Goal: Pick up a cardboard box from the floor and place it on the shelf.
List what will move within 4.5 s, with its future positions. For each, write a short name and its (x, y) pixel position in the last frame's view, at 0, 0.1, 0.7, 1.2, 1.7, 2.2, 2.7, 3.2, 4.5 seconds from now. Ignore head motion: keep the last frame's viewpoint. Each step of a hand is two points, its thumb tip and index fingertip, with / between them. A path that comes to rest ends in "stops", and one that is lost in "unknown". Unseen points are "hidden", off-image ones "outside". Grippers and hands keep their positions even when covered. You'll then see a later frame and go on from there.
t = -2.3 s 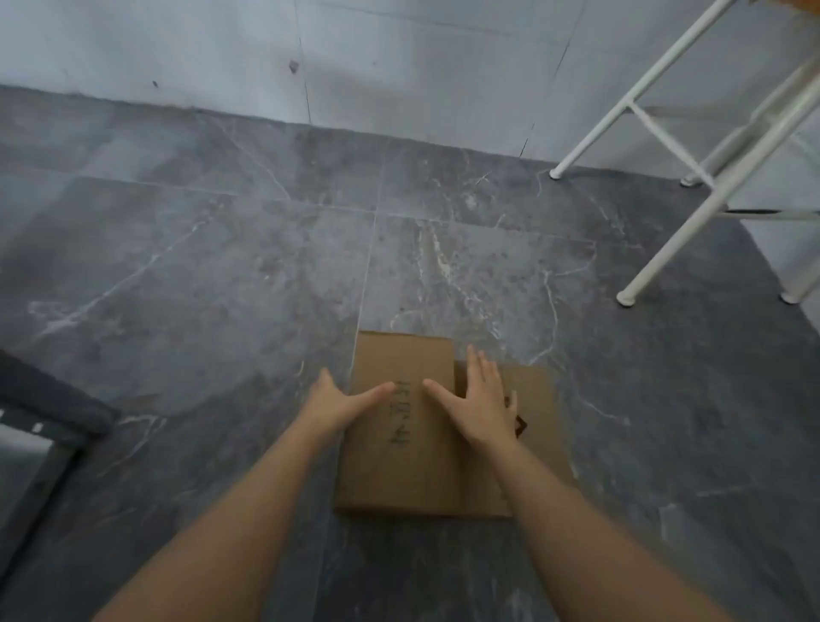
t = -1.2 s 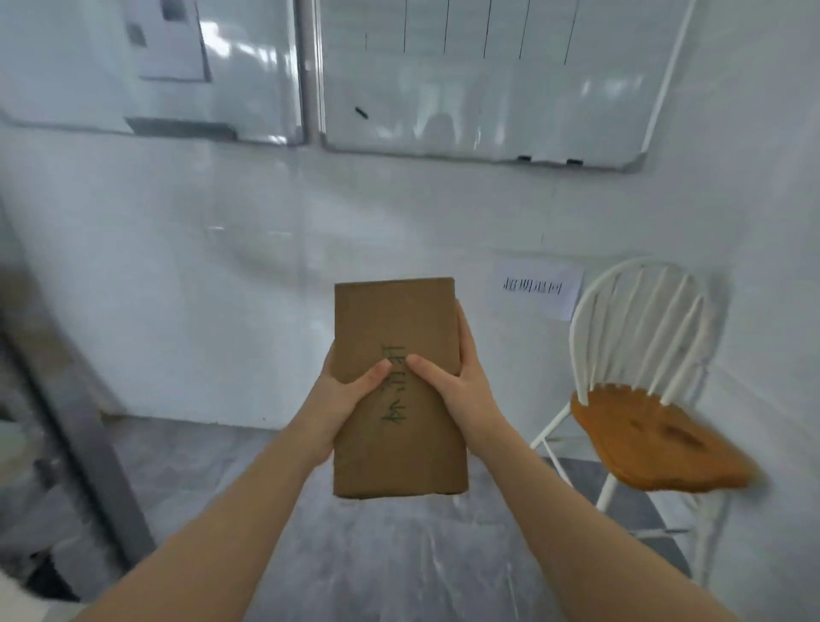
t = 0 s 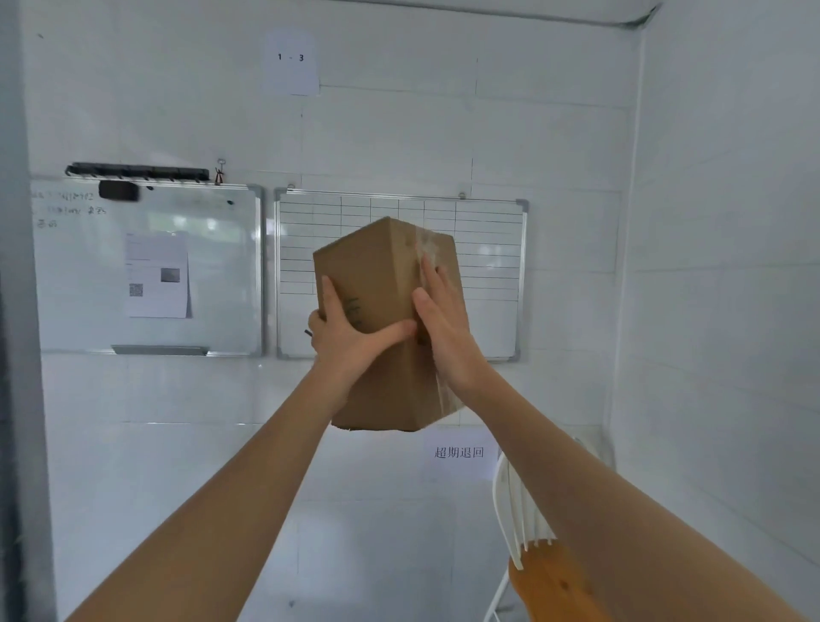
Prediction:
cardboard box with pink 泰安 note: (391, 323) (396, 324) (409, 319) (404, 304) (392, 334) (408, 318) (354, 316) hidden hidden
left hand: (426, 318)/(333, 272) (400, 317)/(337, 277) (397, 306)/(365, 289) (451, 295)/(338, 247) (422, 321)/(324, 295) (357, 301)/(359, 293) (284, 296)/(281, 278) unknown
right hand: (413, 285)/(426, 248) (414, 304)/(451, 261) (440, 302)/(459, 273) (430, 318)/(473, 273) (437, 353)/(436, 300) (454, 345)/(448, 318) (407, 332)/(395, 306) outside unknown

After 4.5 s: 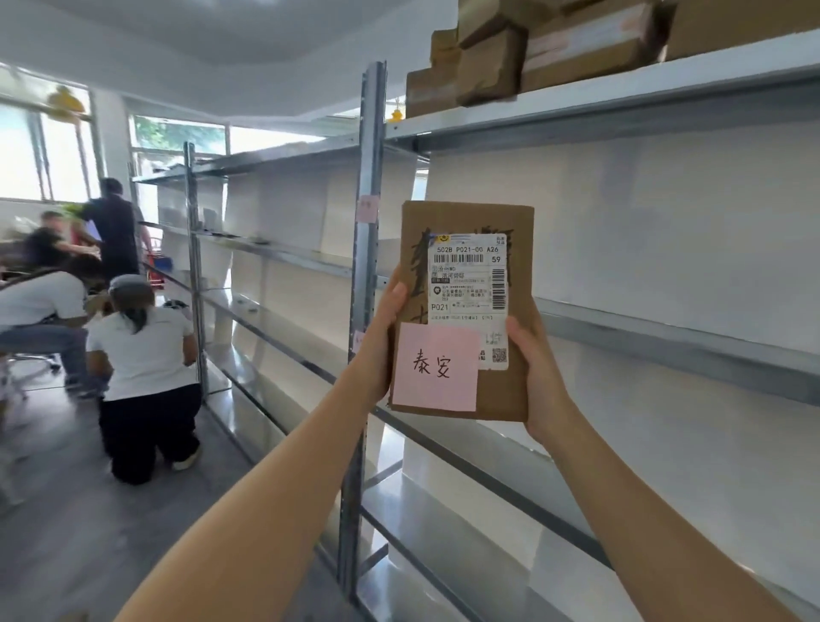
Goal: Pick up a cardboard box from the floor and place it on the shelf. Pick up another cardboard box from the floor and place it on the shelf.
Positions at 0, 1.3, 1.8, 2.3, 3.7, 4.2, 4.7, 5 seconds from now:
cardboard box with pink 泰安 note: (463, 310) (412, 385) (415, 390) (417, 388) (429, 377) hidden hidden hidden
left hand: (420, 288)/(435, 288) (395, 362)/(384, 386) (404, 368)/(387, 388) (410, 369)/(396, 392) (613, 420)/(606, 364) unknown
right hand: (496, 318)/(504, 292) (424, 361)/(420, 369) (427, 364)/(430, 372) (439, 353)/(442, 355) (632, 416)/(693, 388) unknown

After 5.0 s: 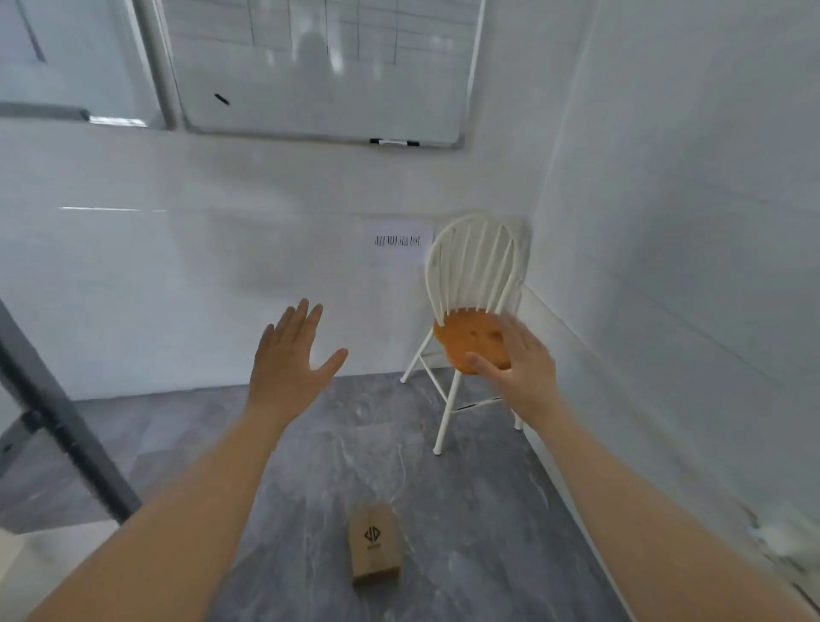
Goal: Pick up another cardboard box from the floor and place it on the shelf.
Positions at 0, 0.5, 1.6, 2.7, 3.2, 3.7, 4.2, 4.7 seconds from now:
cardboard box with black logo and 7786 label: (374, 544) (374, 544) (362, 439) outside outside outside outside outside
left hand: (344, 342)/(316, 297) (361, 477)/(340, 452) (355, 431)/(344, 426) outside outside outside outside outside
right hand: (469, 347)/(489, 307) (413, 472)/(423, 445) (371, 431)/(377, 420) outside outside outside outside outside

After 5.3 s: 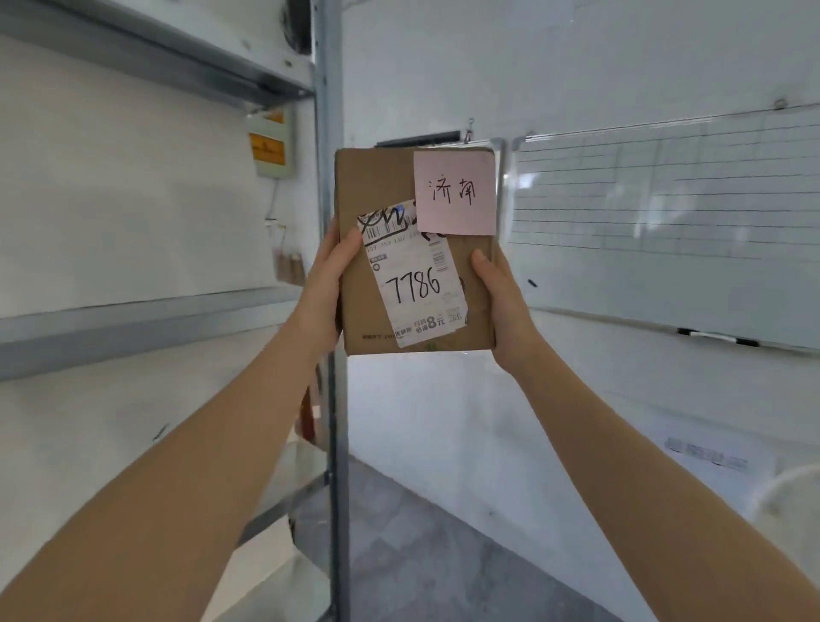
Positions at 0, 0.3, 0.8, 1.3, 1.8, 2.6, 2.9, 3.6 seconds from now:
cardboard box with black logo and 7786 label: (416, 250) (127, 266) hidden hidden hidden hidden hidden hidden
left hand: (362, 232)/(366, 214) outside/(13, 212) unknown
right hand: (468, 254)/(465, 231) (203, 261)/(214, 229) unknown

